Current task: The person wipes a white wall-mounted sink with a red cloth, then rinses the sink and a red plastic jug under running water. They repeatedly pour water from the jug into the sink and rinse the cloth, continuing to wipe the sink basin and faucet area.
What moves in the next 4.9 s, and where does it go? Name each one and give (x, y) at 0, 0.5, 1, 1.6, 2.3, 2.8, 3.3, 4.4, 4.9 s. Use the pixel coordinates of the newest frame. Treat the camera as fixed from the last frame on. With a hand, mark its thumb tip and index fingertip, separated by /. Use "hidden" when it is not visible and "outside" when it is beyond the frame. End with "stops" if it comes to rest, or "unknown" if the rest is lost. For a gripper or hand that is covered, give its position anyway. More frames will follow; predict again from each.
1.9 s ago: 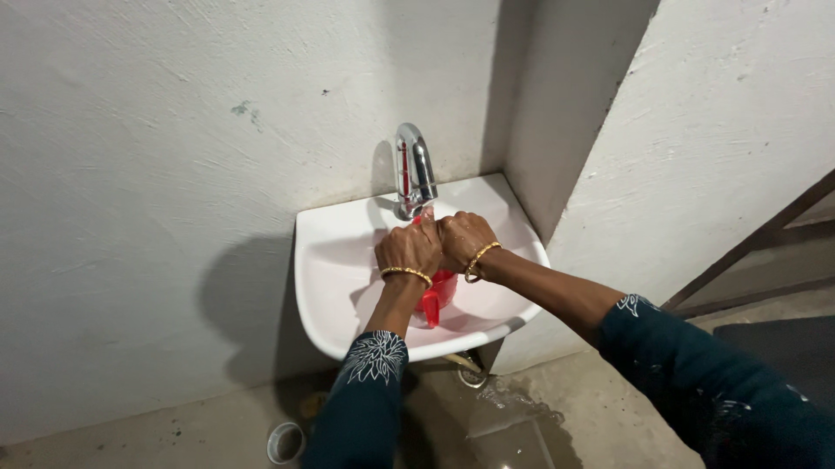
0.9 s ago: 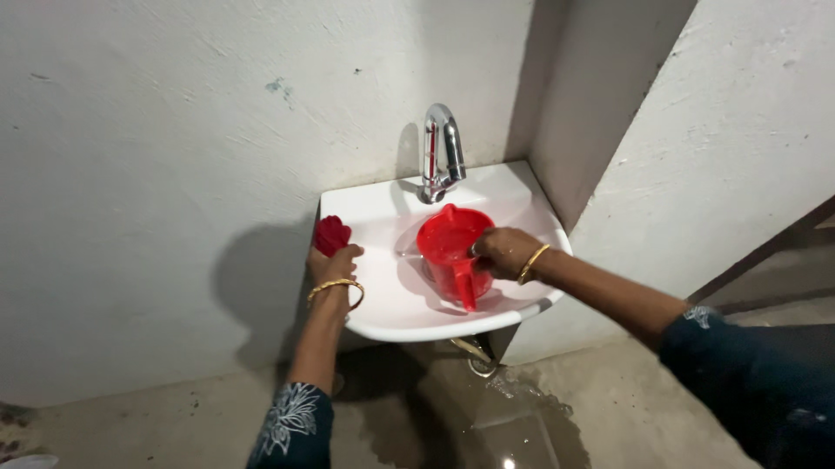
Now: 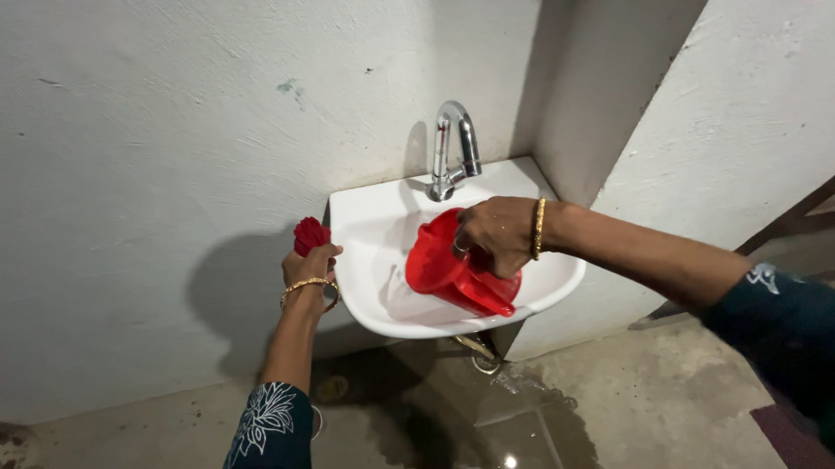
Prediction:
red plastic jug: (459, 267) (456, 244) (392, 269) (456, 238) (525, 246) (536, 247) (537, 217) (579, 222) (649, 237)
red cloth: (311, 237) (306, 236) (302, 238) (358, 217) (463, 223) (468, 231) (330, 247) (410, 229) (421, 239)
left hand: (340, 248)/(330, 247) (335, 244)/(323, 246) (330, 242)/(321, 247) (385, 219)/(379, 223) (484, 239)/(479, 247) (499, 239)/(484, 254) (361, 251)/(348, 249) (435, 244)/(424, 240) (446, 253)/(433, 249)
right hand: (497, 262)/(476, 258) (486, 248)/(485, 235) (412, 250)/(416, 240) (491, 243)/(487, 232) (578, 226)/(570, 207) (566, 227)/(569, 240) (538, 169)/(548, 187) (597, 178)/(606, 193) (686, 203)/(699, 217)

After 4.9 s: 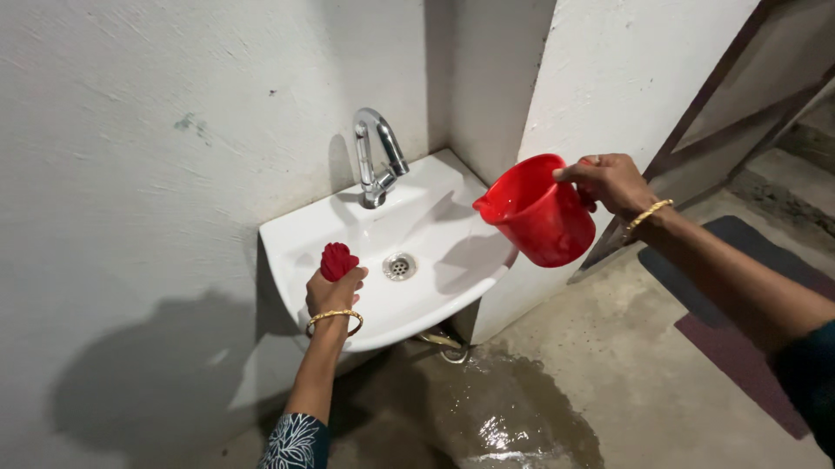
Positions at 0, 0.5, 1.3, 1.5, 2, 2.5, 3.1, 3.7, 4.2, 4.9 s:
red plastic jug: (538, 211) (576, 199) (552, 197) (571, 206) (453, 241) (487, 223) (407, 250) (476, 263) (556, 197) (569, 233)
red cloth: (338, 262) (347, 272) (336, 278) (329, 277) (325, 280) (303, 280) (310, 270) (354, 270) (386, 265) (353, 260)
left hand: (365, 269)/(353, 268) (376, 280)/(357, 277) (364, 285)/(342, 274) (355, 283)/(330, 267) (347, 292)/(325, 281) (326, 290)/(305, 278) (338, 265)/(328, 275) (378, 286)/(369, 283) (407, 283)/(395, 280) (381, 268)/(369, 267)
right hand: (561, 174)/(575, 184) (573, 174)/(581, 173) (558, 169)/(575, 175) (565, 185)/(581, 188) (443, 216)/(463, 219) (484, 189)/(500, 196) (398, 214)/(414, 225) (457, 239)/(474, 236) (531, 174)/(553, 161) (536, 191)/(557, 201)

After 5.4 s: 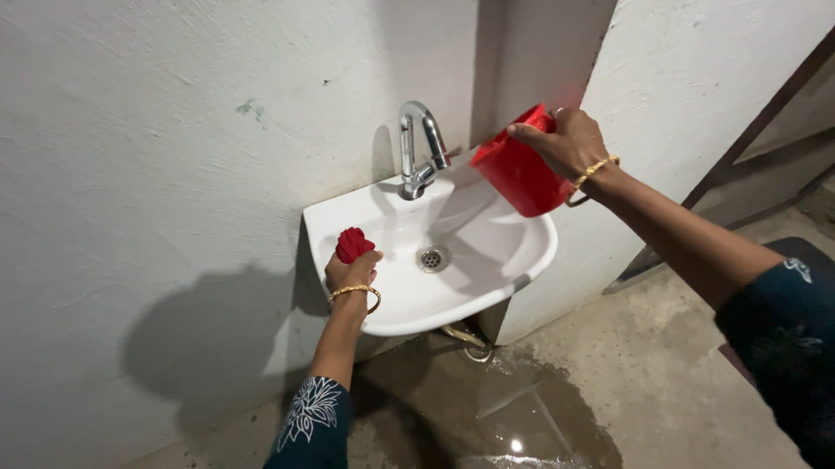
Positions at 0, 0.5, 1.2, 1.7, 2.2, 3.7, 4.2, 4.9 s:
red plastic jug: (524, 165) (527, 250) (408, 239) (512, 232) (573, 189) (402, 280) (397, 271) (400, 272)
red cloth: (352, 245) (335, 254) (319, 255) (339, 257) (333, 256) (349, 274) (352, 263) (352, 273)
chrome faucet handle: (425, 173) (425, 173) (425, 173) (425, 173) (425, 173) (425, 173) (425, 173) (405, 197)
left hand: (380, 253)/(366, 251) (363, 259)/(352, 257) (346, 258)/(337, 261) (366, 263)/(354, 263) (361, 263)/(347, 262) (373, 277)/(370, 280) stops
right hand: (514, 129)/(535, 139) (519, 206)/(536, 218) (419, 164)/(422, 195) (510, 211)/(530, 215) (534, 203)/(559, 184) (437, 266)/(443, 278) (451, 236)/(456, 219) (409, 215)/(393, 191)

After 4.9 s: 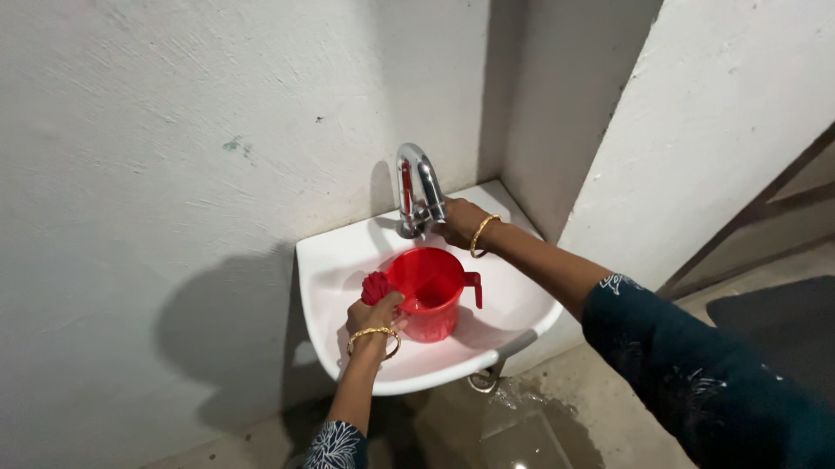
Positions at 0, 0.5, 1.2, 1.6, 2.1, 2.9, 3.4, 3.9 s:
red cloth: (376, 288) (373, 289) (371, 290) (378, 270) (403, 269) hidden hidden hidden
chrome faucet handle: (432, 212) (425, 215) (419, 220) (415, 226) hidden hidden hidden hidden
left hand: (399, 294)/(394, 302) (397, 292)/(392, 299) (396, 293)/(391, 299) (403, 282)/(372, 279) (428, 279)/(422, 264) (452, 275)/(437, 267) (433, 267)/(421, 264) (428, 267)/(428, 268)
right hand: (436, 232)/(420, 206) (441, 218)/(434, 214) (427, 223)/(425, 218) (427, 254)/(419, 236) (427, 275)/(391, 265) (414, 251)/(429, 249) (403, 233)/(435, 257) (410, 267)/(403, 257)

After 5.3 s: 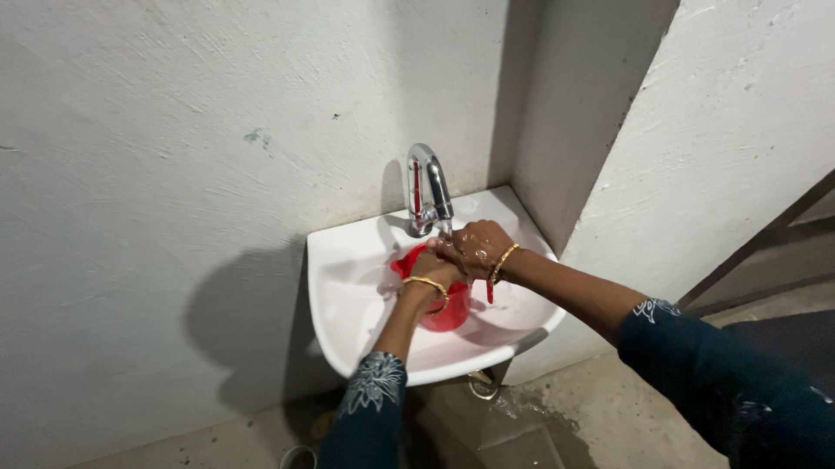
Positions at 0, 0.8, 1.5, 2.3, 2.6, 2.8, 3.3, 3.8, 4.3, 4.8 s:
red plastic jug: (442, 293) (442, 293) (442, 293) (442, 293) (442, 293) (442, 293) (503, 269) (563, 241) (543, 212) (444, 288)
red cloth: hidden (397, 259) (400, 270) (403, 271) (402, 271) (405, 275) (416, 262) (321, 262) (310, 260) (308, 262)
left hand: (466, 276)/(457, 265) (410, 267)/(393, 272) (416, 284)/(410, 295) (423, 284)/(411, 296) (418, 282)/(411, 291) (419, 283)/(414, 291) (437, 269)/(432, 274) (348, 268)/(336, 273) (336, 266)/(328, 271) (329, 268)/(321, 269)
right hand: (433, 247)/(451, 259) (445, 229)/(445, 195) (452, 209)/(440, 212) (452, 214)/(447, 216) (464, 252)/(458, 233) (494, 297)/(468, 257) (522, 283)/(523, 270) (553, 218)/(557, 209) (563, 214)/(566, 195) (476, 255)/(488, 249)

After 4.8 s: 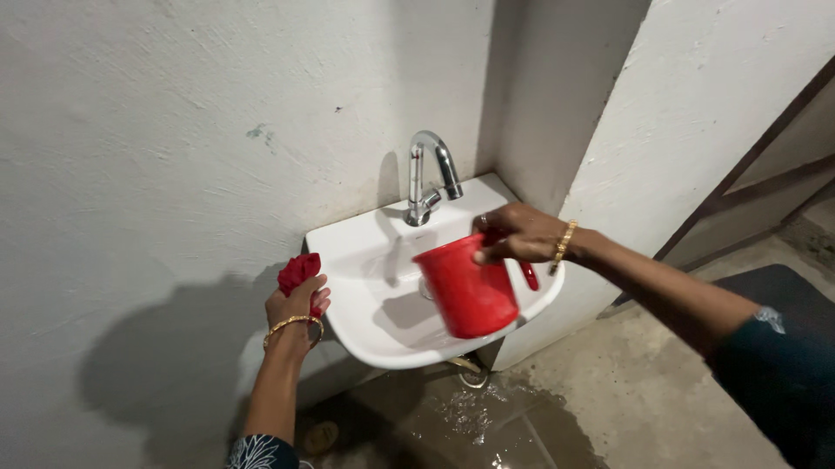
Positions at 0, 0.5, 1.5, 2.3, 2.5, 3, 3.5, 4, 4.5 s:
red plastic jug: (467, 284) (367, 271) (475, 296) (597, 255) (615, 281) (658, 224) (623, 203) (559, 136) (542, 141)
red cloth: (299, 274) (291, 278) (366, 286) (368, 282) (368, 284) (367, 288) (380, 188) (414, 146) (416, 141)
left hand: (322, 278)/(313, 280) (310, 278)/(305, 276) (390, 304)/(363, 295) (395, 294)/(366, 293) (396, 295)/(368, 296) (398, 297)/(366, 301) (417, 189)/(394, 194) (440, 159)/(424, 160) (439, 152)/(428, 157)
right hand: (477, 257)/(486, 250) (387, 261)/(397, 244) (503, 311)/(511, 290) (597, 259)/(598, 241) (596, 274)/(596, 254) (626, 214)/(628, 191) (587, 182)/(590, 154) (509, 144)/(512, 111) (500, 157)/(492, 120)

